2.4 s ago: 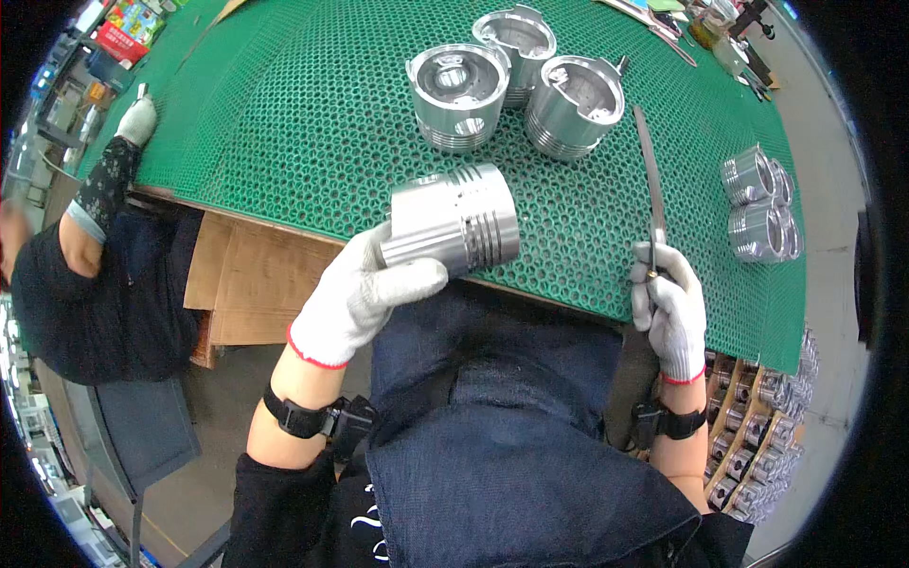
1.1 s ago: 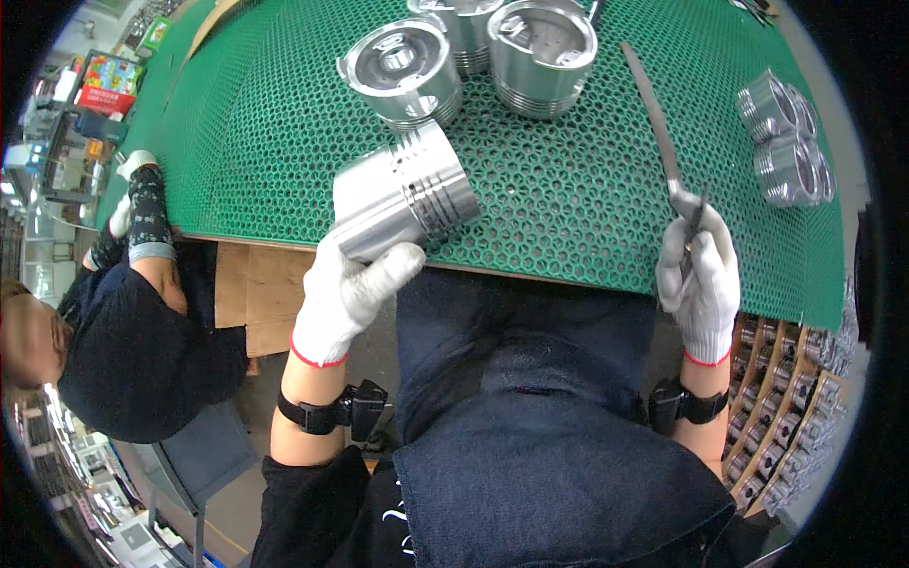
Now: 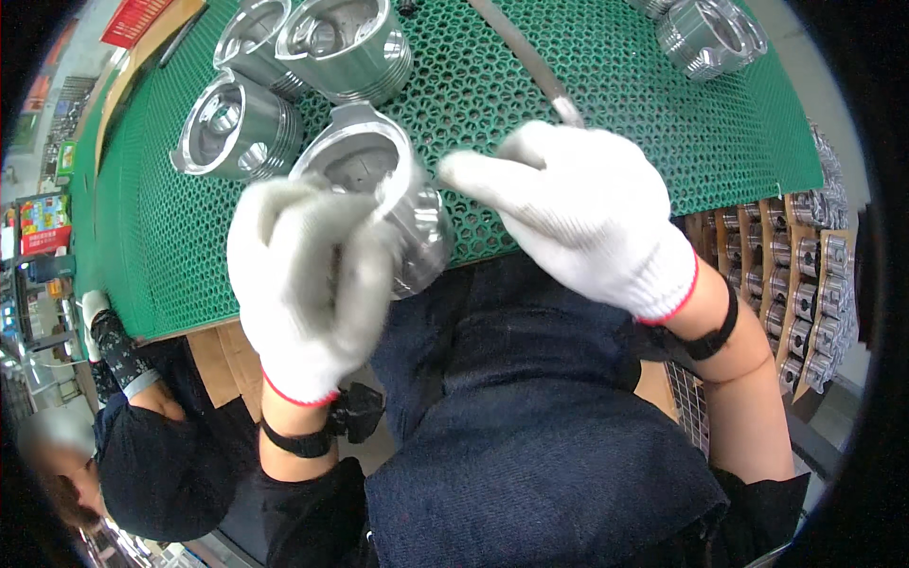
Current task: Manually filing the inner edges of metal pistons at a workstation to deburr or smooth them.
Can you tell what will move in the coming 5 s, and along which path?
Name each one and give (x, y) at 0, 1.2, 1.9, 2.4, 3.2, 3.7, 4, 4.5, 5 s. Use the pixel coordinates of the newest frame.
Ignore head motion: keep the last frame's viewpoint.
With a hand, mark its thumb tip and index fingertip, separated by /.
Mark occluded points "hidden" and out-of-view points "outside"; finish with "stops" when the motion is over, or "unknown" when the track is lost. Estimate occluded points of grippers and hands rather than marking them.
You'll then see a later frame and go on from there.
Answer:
silver metal piston: (376, 199) (392, 205) (402, 212) (402, 212) (426, 205) (434, 213) (444, 205) (438, 218) (122, 227)
long flat metal file: (531, 60) (531, 60) (531, 60) (512, 36) (507, 274) (304, 99) (579, 30) (598, 53) (598, 53)
left hand: (368, 235)/(363, 213) (422, 294)/(414, 244) (350, 132)/(412, 39) (386, 477)/(400, 305) (457, 284)/(425, 244) (453, 293)/(425, 250) (426, 323)/(350, 186) (442, 321)/(444, 268) (176, 209)/(143, 163)
right hand: (518, 194)/(461, 171) (554, 228)/(516, 219) (639, 139)/(593, 116) (540, 93)/(550, 56) (628, 343)/(578, 300) (465, 109)/(344, 94) (647, 93)/(628, 32) (585, 149)/(568, 107) (596, 159)/(580, 114)

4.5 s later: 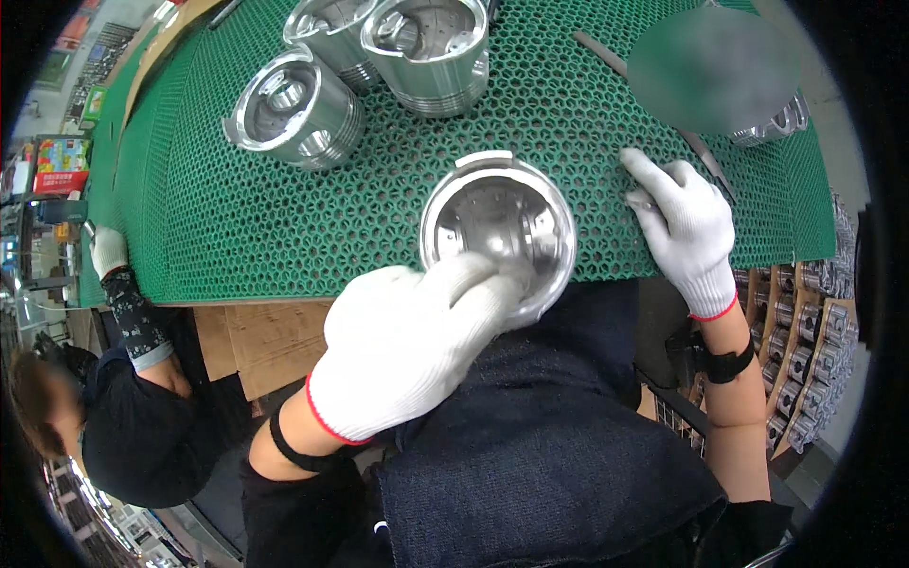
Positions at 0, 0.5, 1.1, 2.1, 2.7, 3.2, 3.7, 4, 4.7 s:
silver metal piston: (497, 239) (154, 183) (154, 183) hidden hidden hidden hidden hidden hidden
silver metal piston: (295, 111) (295, 111) (424, 226) (430, 190) (434, 219) (440, 228) (431, 222) (431, 222) (441, 220)
long flat metal file: (682, 125) (682, 125) (682, 125) (682, 125) (682, 125) (682, 125) (660, 103) (655, 131) (449, 280)
left hand: (483, 336)/(498, 288) (220, 176)/(194, 121) (403, 194)/(397, 179) (430, 221)/(416, 195) (475, 323)/(462, 268) (415, 328)/(412, 279) (343, 205)/(391, 143) (436, 428)/(400, 270) (472, 289)/(431, 252)
right hand: (634, 195)/(628, 154) (641, 205)/(636, 161) (546, 213)/(510, 181) (612, 234)/(582, 187) (551, 226)/(519, 203) (646, 212)/(608, 190) (698, 165)/(703, 125) (675, 211)/(683, 160) (548, 360)/(513, 277)

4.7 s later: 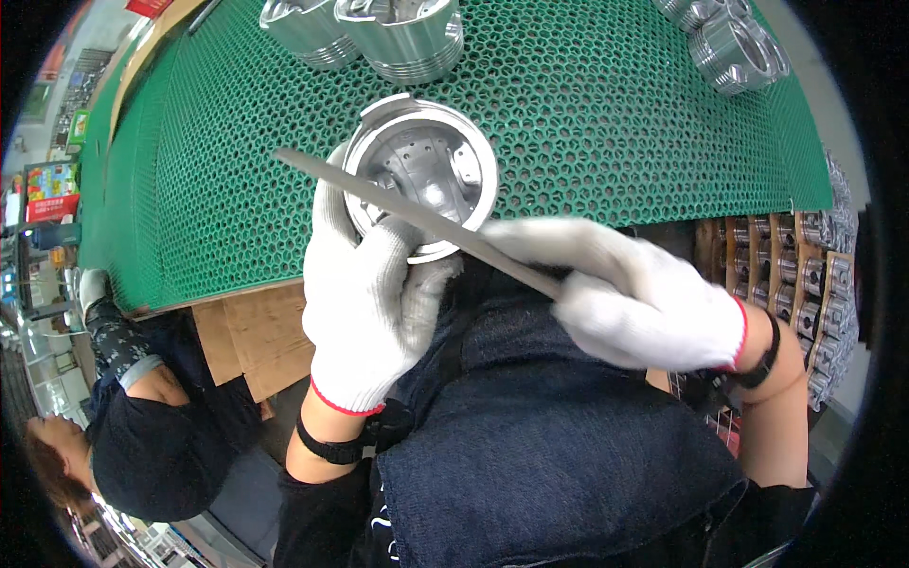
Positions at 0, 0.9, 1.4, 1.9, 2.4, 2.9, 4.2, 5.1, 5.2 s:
silver metal piston: (420, 177) (422, 185) (301, 131) (127, 147) (127, 147) hidden hidden hidden hidden
silver metal piston: (403, 35) (403, 35) (403, 35) (389, 27) (397, 162) (402, 216) (456, 188) (419, 175) (419, 175)
long flat metal file: (433, 224) (639, 60) stops
small deburring scraper: hidden hidden hidden hidden (495, 146) (512, 223) (619, 156) (633, 139) (631, 138)
left hand: (461, 248)/(416, 218) (475, 432)/(411, 265) (291, 170)/(272, 148) (377, 86)/(389, 18) (373, 144)/(362, 123) (469, 302)/(455, 259) (408, 252)/(419, 227) (424, 423)/(443, 263) (439, 381)/(447, 243)
right hand: (550, 302)/(502, 232) (625, 154)/(606, 108) (607, 179)/(601, 126) (610, 167)/(574, 127) (536, 167)/(494, 126) (543, 218)/(513, 215) (629, 165)/(597, 148) (639, 150)/(608, 131) (639, 151)/(608, 132)

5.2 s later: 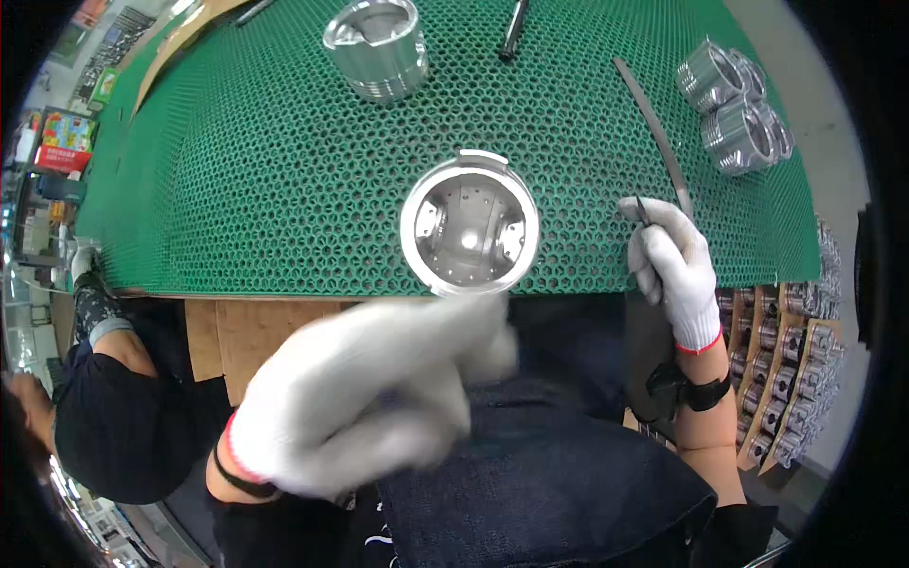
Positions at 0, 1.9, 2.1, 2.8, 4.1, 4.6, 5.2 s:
silver metal piston: (378, 50) (447, 232) (466, 218) (460, 223) (242, 163) (211, 167) (211, 167)
silver metal piston: (736, 139) (736, 139) (736, 139) (736, 139) (736, 139) (645, 156) (479, 214)
small deburring scraper: (643, 216) (574, 246) (587, 239) (620, 220) hidden hidden hidden
left hand: (452, 411)/(481, 290) (462, 341)/(442, 300) (434, 293)/(431, 260) (401, 283)/(420, 258) (224, 205)/(206, 175) (367, 315)/(354, 269) (462, 190)/(464, 176)
right hand: (649, 228)/(624, 207) (589, 264)/(551, 246) (655, 239)/(618, 189) (625, 229)/(591, 210) (744, 179)/(754, 150) (633, 228)/(621, 191) (591, 229)/(548, 199)

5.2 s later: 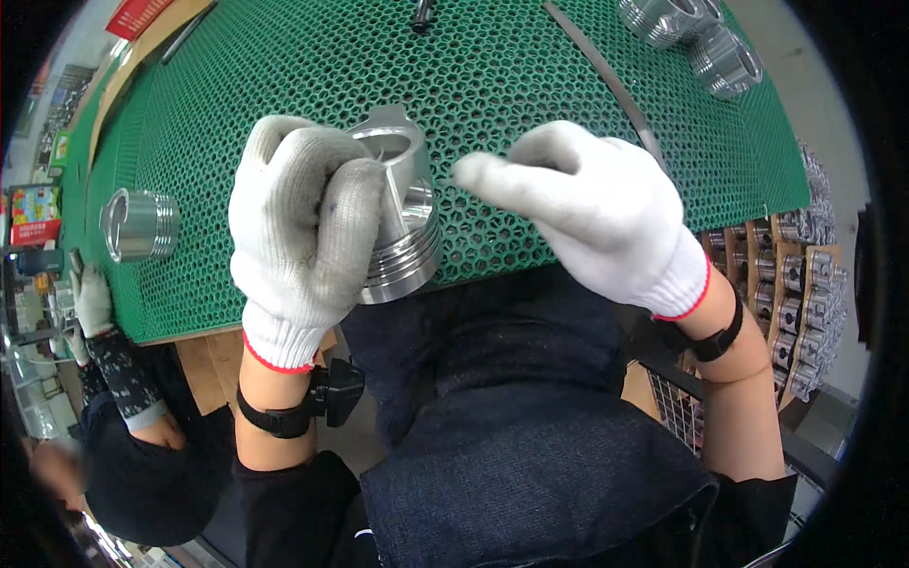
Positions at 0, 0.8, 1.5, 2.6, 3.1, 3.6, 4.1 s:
silver metal piston: (389, 206) (390, 217) (399, 242) (420, 225) (426, 229) (434, 235) (429, 225)
long flat metal file: (614, 85) (614, 85) (614, 85) (611, 207) (398, 274) (350, 73) (545, 163)
small deburring scraper: hidden (514, 249) (492, 257) hidden hidden hidden hidden
left hand: (370, 183)/(367, 168) (463, 301)/(464, 246) (470, 320)/(442, 286) (429, 306)/(407, 264) (462, 307)/(424, 261) (455, 303)/(426, 274) (478, 287)/(444, 233)
right hand: (534, 190)/(474, 169) (552, 266)/(509, 239) (532, 259)/(504, 240) (655, 288)/(656, 228) (552, 333)/(502, 247) (512, 117)/(426, 68) (651, 272)/(628, 210)

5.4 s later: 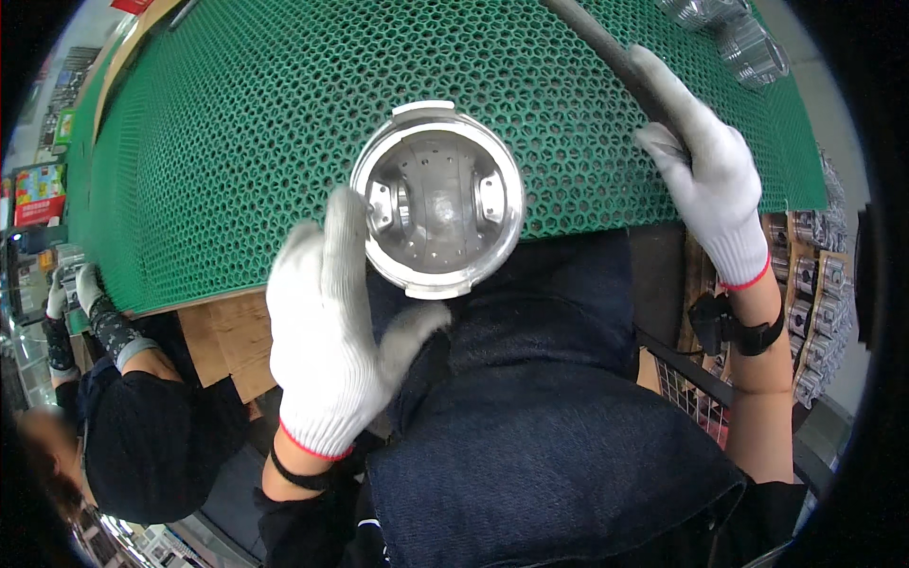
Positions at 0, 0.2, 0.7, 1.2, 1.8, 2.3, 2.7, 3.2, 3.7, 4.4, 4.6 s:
silver metal piston: (438, 200) (431, 207) (431, 207) (196, 162) (156, 174) stops
silver metal piston: (753, 53) (753, 53) (753, 53) (783, 59) (501, 147) (430, 142) (427, 189) (404, 163) (430, 140) (443, 176) (443, 176)
long flat metal file: (625, 68) (615, 65) stops
small deburring scraper: hidden hidden hidden hidden hidden hidden (520, 218) hidden hidden (611, 146) (599, 140)
left hand: (436, 304)/(320, 184) (455, 495)/(385, 269) (446, 105)/(550, 42) (173, 191)/(158, 170) (457, 300)/(450, 226) (390, 104)/(384, 96) (473, 277)/(472, 244) (421, 270)/(380, 213) (457, 233)/(463, 204) (470, 68)/(497, 37) (323, 148)/(384, 74)
right hand: (653, 129)/(640, 60) (648, 134)/(642, 85) (649, 129)/(645, 89) (770, 69)/(773, 46) (532, 248)/(509, 198) (567, 141)/(512, 119) (551, 222)/(520, 198) (655, 173)/(610, 132) (557, 180)/(533, 163) (623, 149)/(587, 130) (618, 151)/(583, 121)

